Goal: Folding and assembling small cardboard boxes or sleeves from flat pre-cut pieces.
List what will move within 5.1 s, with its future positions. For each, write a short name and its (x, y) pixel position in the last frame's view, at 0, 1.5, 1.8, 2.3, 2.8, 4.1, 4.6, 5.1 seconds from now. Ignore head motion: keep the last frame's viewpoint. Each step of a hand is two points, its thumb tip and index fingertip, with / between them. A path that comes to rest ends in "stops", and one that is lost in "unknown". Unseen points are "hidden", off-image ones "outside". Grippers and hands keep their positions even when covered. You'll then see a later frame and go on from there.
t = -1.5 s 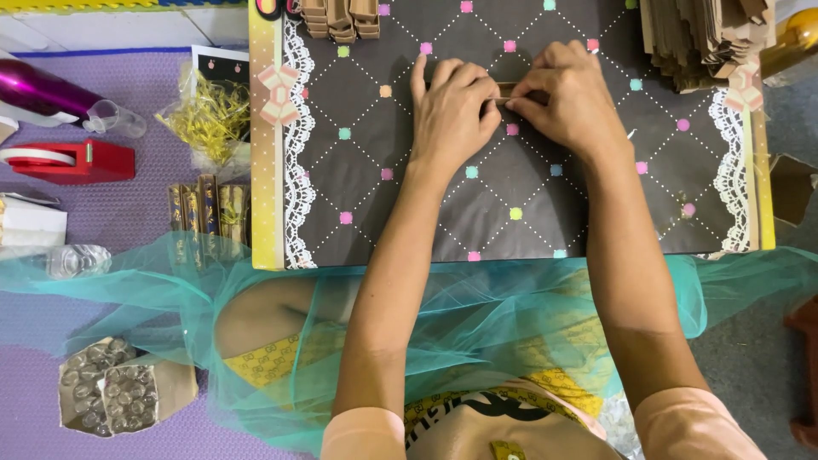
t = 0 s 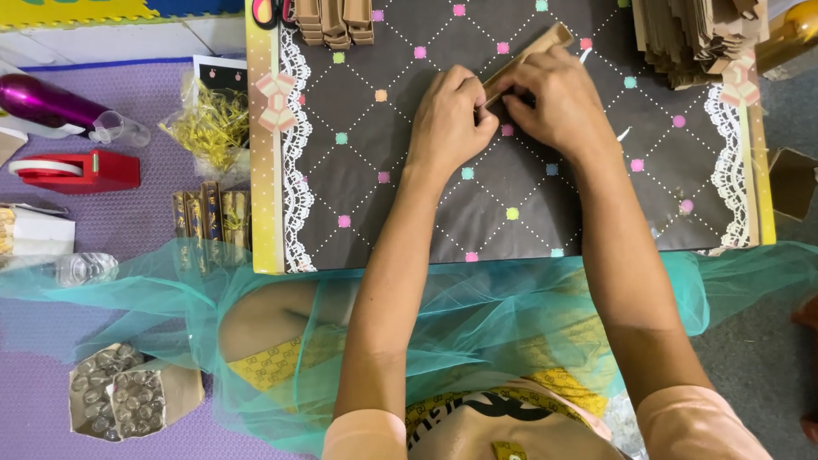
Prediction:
brown cardboard box piece: (516, 66) (460, 94) (469, 64) (514, 41) (503, 83) (472, 48) (518, 43) (508, 82)
left hand: (477, 113)/(472, 111) (484, 108)/(485, 104) (485, 104)/(488, 97) (490, 105)/(484, 96) (467, 105)/(469, 102) (474, 100)/(494, 86) (480, 108)/(486, 102) (472, 105)/(472, 105)
right hand: (513, 100)/(500, 91) (500, 105)/(505, 93) (499, 112)/(504, 103) (505, 113)/(505, 93) (513, 91)/(517, 82) (506, 108)/(504, 106) (521, 106)/(505, 86) (519, 89)/(520, 79)

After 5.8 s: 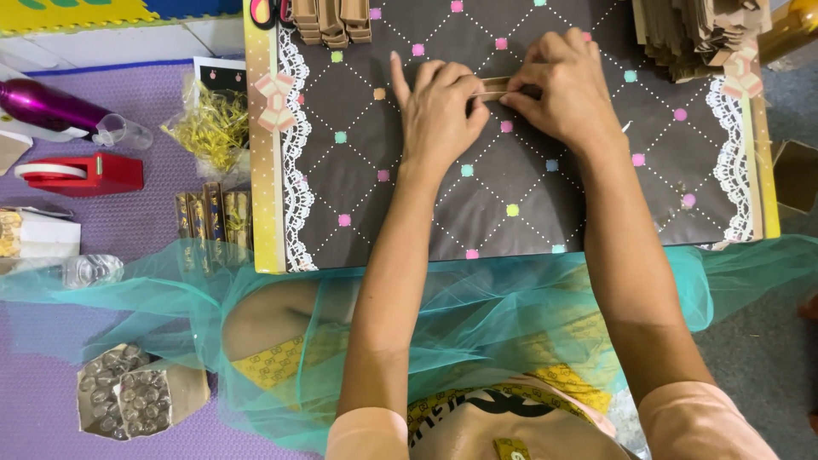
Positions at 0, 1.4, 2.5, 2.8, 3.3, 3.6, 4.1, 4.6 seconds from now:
brown cardboard box piece: (493, 88) (523, 81) (492, 91) (461, 84) (489, 52) (515, 58) (501, 81) (497, 76)
right hand: (503, 98)/(513, 87) (492, 97)/(498, 92) (505, 105)/(513, 96) (503, 117)/(505, 101) (504, 114)/(497, 105) (509, 99)/(501, 82) (505, 93)/(518, 83) (514, 87)/(517, 80)

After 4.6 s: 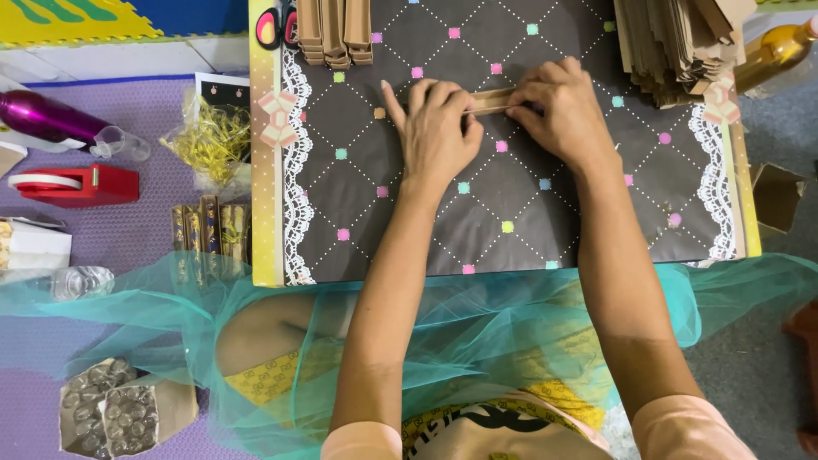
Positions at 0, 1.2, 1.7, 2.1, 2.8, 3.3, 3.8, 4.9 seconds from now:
brown cardboard box piece: (493, 100) (493, 104) (491, 97) (491, 95) (409, 42) hidden hidden hidden
left hand: (468, 119)/(470, 113) (468, 122)/(476, 113) (437, 113)/(450, 102) (429, 115)/(449, 103) (385, 97)/(392, 95) (301, 33)/(297, 30) (315, 25)/(308, 30) (496, 103)/(498, 89)
right hand: (509, 110)/(512, 104) (507, 111)/(512, 102) (526, 104)/(528, 99) (536, 100)/(532, 95) (543, 68)/(555, 40) (538, 69)/(546, 57) (536, 71)/(544, 60) unknown

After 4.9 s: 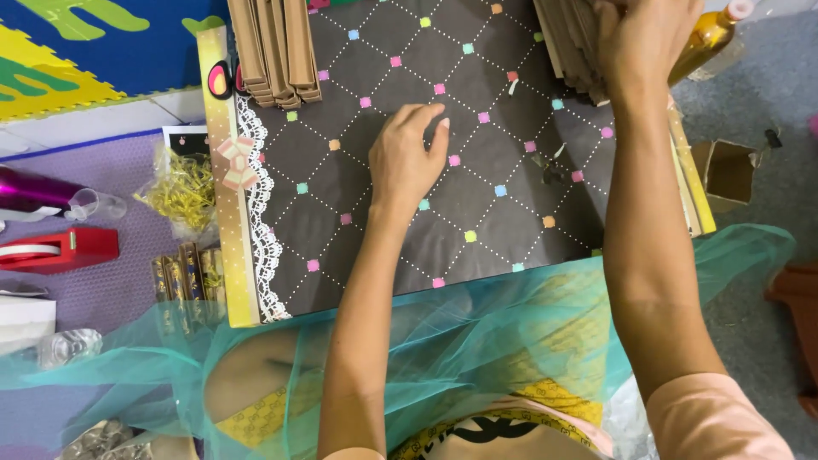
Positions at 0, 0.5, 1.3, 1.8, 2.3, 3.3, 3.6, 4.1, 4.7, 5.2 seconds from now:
left hand: (440, 124)/(441, 111) (433, 127)/(434, 115) (362, 113)/(369, 83) (445, 141)/(431, 109) (383, 137)/(380, 123) (429, 140)/(416, 118) (409, 131)/(411, 134) (401, 129)/(388, 134) (417, 135)/(423, 127) (409, 126)/(391, 83)

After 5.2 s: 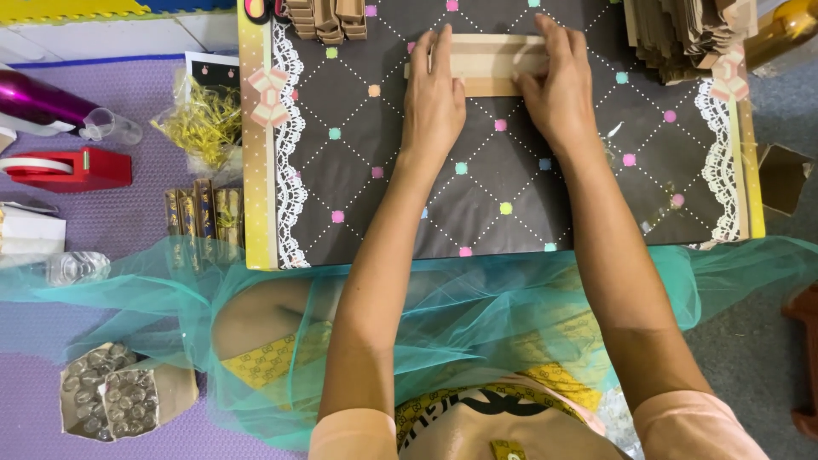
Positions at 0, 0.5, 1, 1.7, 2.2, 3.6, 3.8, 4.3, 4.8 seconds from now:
brown cardboard box piece: (491, 66) (491, 75) (492, 73) (489, 71) (492, 83) (485, 88) (488, 87) (490, 84) (495, 92)
left hand: (455, 81)/(446, 28) (469, 87)/(471, 71) (482, 93)/(476, 65) (469, 88)/(472, 83) (470, 94)/(473, 95) (476, 97)/(468, 98) (465, 97)/(456, 100) (460, 100)/(461, 99) (479, 108)/(468, 117)
right hand: (526, 79)/(539, 18) (506, 71)/(494, 66) (493, 73)/(488, 62) (503, 78)/(506, 77) (508, 68)/(499, 61) (489, 99)/(501, 94) (511, 96)/(521, 88) (518, 84)/(518, 71) (516, 72)/(508, 72)

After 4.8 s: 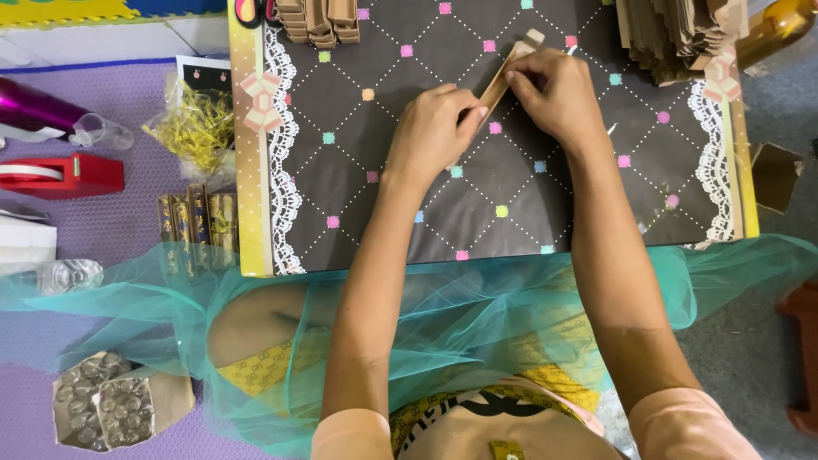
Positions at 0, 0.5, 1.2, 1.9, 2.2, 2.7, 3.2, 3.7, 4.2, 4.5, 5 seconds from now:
brown cardboard box piece: (492, 95) (493, 119) (492, 125) (495, 134) (495, 137) (495, 134) (498, 124) (508, 101) (527, 86) (522, 71) (509, 72)
left hand: (476, 111)/(465, 121) (491, 116)/(477, 61) (490, 116)/(491, 65) (492, 123)/(493, 70) (491, 127)/(492, 68) (490, 127)/(483, 69) (472, 97)/(473, 61) (461, 100)/(468, 62) (464, 105)/(467, 70) (467, 107)/(466, 73) (497, 117)/(492, 97)
right hand: (513, 75)/(505, 75) (501, 90)/(501, 54) (513, 89)/(495, 55) (489, 74)/(496, 75) (501, 78)/(501, 78) (503, 75)/(495, 75) (488, 89)/(499, 59) (502, 111)/(488, 76) (504, 105)/(494, 82) (501, 98)/(489, 85) (517, 75)/(510, 75)

